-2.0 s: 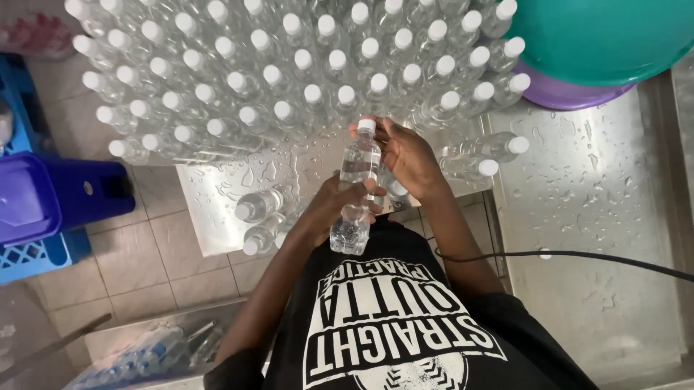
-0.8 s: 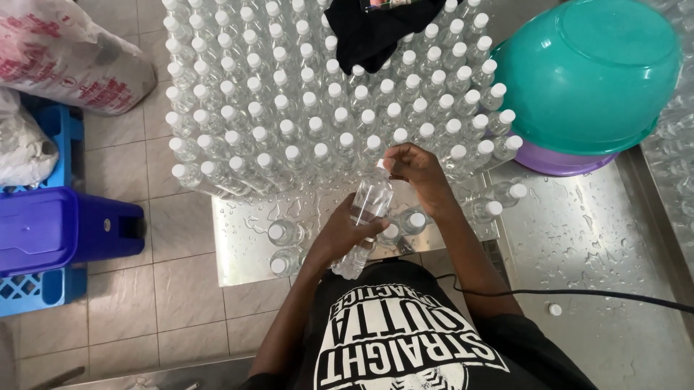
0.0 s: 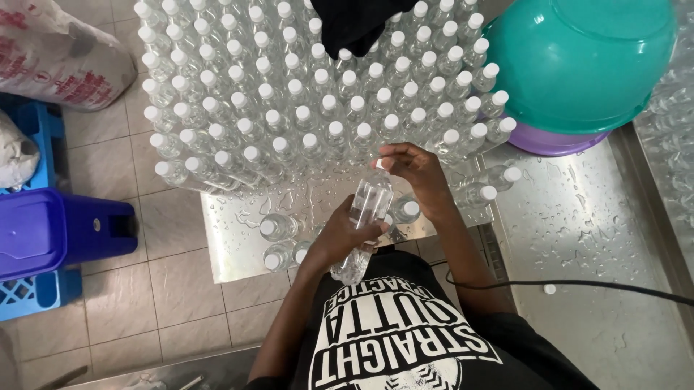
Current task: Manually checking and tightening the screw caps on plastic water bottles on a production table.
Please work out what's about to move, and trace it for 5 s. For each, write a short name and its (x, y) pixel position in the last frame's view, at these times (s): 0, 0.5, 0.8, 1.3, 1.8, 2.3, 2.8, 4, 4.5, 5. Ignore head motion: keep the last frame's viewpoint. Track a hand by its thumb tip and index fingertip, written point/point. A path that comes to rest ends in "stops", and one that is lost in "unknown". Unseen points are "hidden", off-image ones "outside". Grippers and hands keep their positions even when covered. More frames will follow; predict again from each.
clear water bottle with white cap: (364, 222) (368, 225) (370, 228) (369, 229) (378, 237) (397, 174) (425, 151) (411, 153) stops
clear water bottle with white cap: (382, 223) (382, 223) (382, 223) (382, 223) (382, 223) (382, 223) (382, 223) (382, 223) (379, 220) (379, 205)
left hand: (392, 226)/(357, 194) (381, 220)/(387, 211) (373, 223)/(388, 225) (381, 226)/(390, 220) (372, 229)/(380, 245) (398, 200)/(379, 158) (386, 164)/(408, 127) (298, 230)/(263, 205) (305, 229)/(276, 204) (360, 235)/(332, 192)
right hand: (382, 161)/(380, 148) (395, 159)/(384, 156) (408, 156)/(383, 144) (399, 165)/(385, 154) (418, 175)/(407, 168) (428, 144)/(419, 140) (445, 126)/(440, 112) (415, 154)/(416, 134) (388, 235)/(380, 212) (384, 212)/(382, 189)

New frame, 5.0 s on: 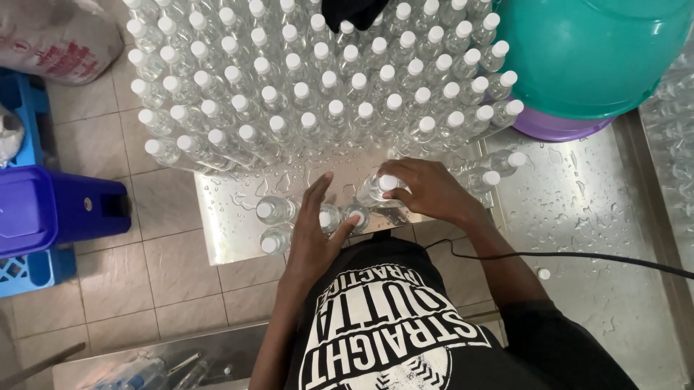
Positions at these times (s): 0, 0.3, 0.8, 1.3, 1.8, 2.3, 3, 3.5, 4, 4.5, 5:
clear water bottle with white cap: (378, 188) (382, 175) (371, 188) (375, 185) (370, 184) (366, 190) (374, 193) (380, 198) (382, 196) (381, 197) (388, 208)
left hand: (358, 220)/(330, 174) (398, 218)/(372, 146) (385, 178)/(389, 179) (390, 175)/(389, 174) (381, 189)/(379, 176) (388, 196)/(381, 177) (399, 202)/(389, 180) (402, 206)/(396, 187) (416, 210)/(389, 186) (406, 201)/(395, 186) (391, 199)/(410, 210)
right hand: (383, 196)/(381, 172) (401, 169)/(400, 137) (388, 127)/(372, 134) (392, 116)/(371, 117) (404, 105)/(376, 108) (390, 127)/(382, 116) (408, 128)/(392, 110) (430, 127)/(398, 108) (412, 131)/(402, 120) (416, 134)/(402, 122) (438, 139)/(421, 129)

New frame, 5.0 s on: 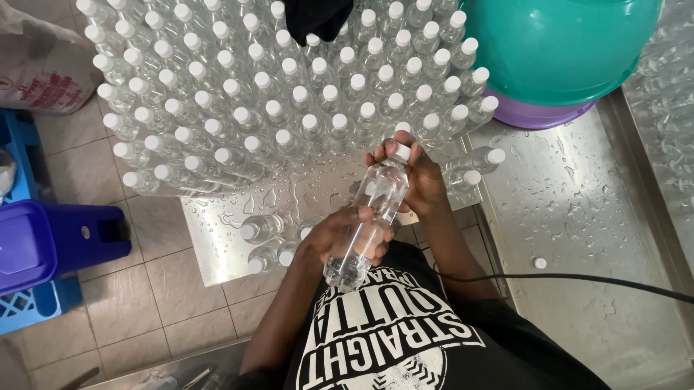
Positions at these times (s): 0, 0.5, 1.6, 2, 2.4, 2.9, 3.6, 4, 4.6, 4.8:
clear water bottle with white cap: (370, 218) (384, 162) (357, 162) (369, 150) (364, 152) (364, 152) (364, 152) (364, 152) hidden hidden
clear water bottle with white cap: hidden hidden (338, 227) (338, 227) (338, 227) (338, 227) (338, 227) (337, 229) (363, 213) (348, 202)
left hand: (368, 211)/(391, 220) (382, 191)/(359, 164) (314, 189)/(277, 138) (249, 239)/(217, 215) (234, 242)/(206, 222) (269, 220)/(253, 194) (241, 226)/(221, 209) (253, 250)/(235, 235) (381, 248)/(369, 192) (362, 200)/(359, 186)
right hand: (414, 143)/(396, 135) (412, 125)/(402, 121) (357, 151)/(361, 131) (378, 145)/(378, 130) (387, 153)/(387, 118) (640, 228)/(634, 214) (347, 250)/(328, 216) (336, 244)/(329, 220) (362, 175)/(360, 158) (356, 147)/(354, 131)

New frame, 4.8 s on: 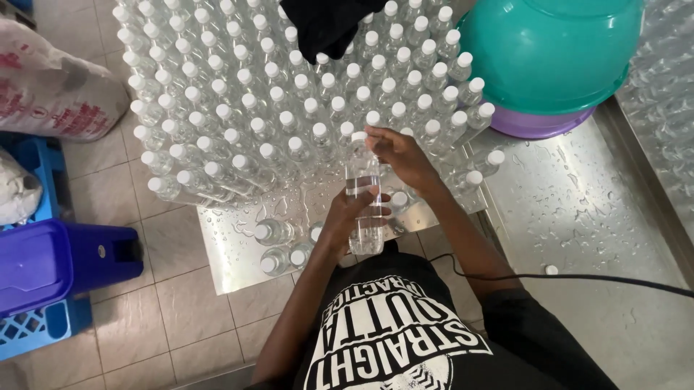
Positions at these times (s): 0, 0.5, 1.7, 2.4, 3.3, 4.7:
clear water bottle with white cap: (363, 196) (364, 193) (370, 200) (372, 209) (372, 205) (377, 182)
left hand: (377, 190)/(373, 183) (373, 180)/(373, 180) (383, 207)/(381, 193) (377, 211)/(385, 205) (390, 214)/(381, 200) (384, 214)/(360, 180)
right hand: (371, 144)/(368, 132) (383, 148)/(376, 133) (392, 138)/(384, 125) (397, 145)/(381, 136) (399, 141)/(388, 140) (401, 145)/(390, 136)

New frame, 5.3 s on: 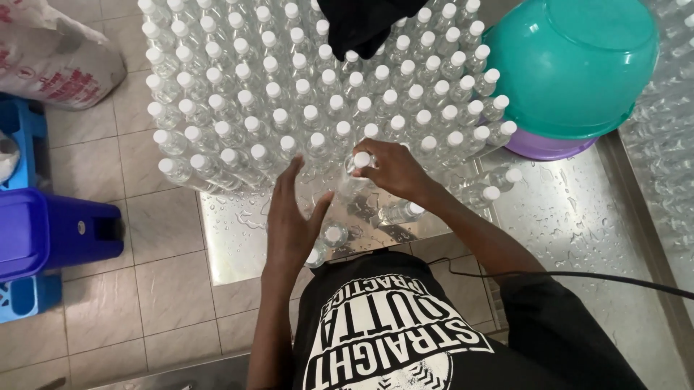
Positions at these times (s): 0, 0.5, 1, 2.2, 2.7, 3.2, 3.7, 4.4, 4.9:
clear water bottle with white cap: (352, 182) (367, 170) (361, 170) (373, 168) stops
clear water bottle with white cap: (282, 226) (282, 226) (275, 228) (308, 202) (346, 192) (349, 199) (377, 222) (385, 221) (384, 222)
left hand: (332, 198)/(299, 159) (256, 243)/(231, 227) (272, 245)/(276, 202) (290, 186)/(316, 177) (340, 175)/(357, 174) (353, 196)/(361, 184) (378, 243)/(395, 220) (398, 233)/(404, 212) (393, 231)/(402, 215)
right hand: (355, 171)/(357, 153) (373, 169)/(373, 153) (369, 179)/(367, 156) (405, 187)/(403, 173) (421, 193)/(419, 181) (406, 182)/(402, 165) (403, 171)/(384, 149) (416, 168)/(401, 145) (418, 161)/(396, 142)

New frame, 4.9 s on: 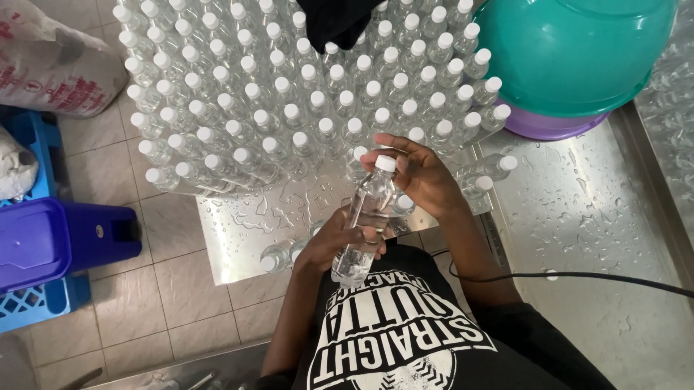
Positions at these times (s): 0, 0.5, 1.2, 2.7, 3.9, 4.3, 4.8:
clear water bottle with white cap: (367, 222) (369, 223) (368, 229) (391, 191) (326, 182) (333, 165) (335, 164)
left hand: (373, 232)/(386, 213) (384, 231)/(378, 206) (382, 232)/(388, 224) (397, 216)/(368, 187) (255, 233)/(214, 212) (255, 259)/(220, 243) (278, 285)/(247, 248)
right hand: (396, 158)/(375, 138) (401, 156)/(385, 142) (401, 161)/(380, 151) (417, 152)/(406, 146) (316, 177)/(318, 160) (335, 161)/(331, 144) (352, 200)/(340, 196)

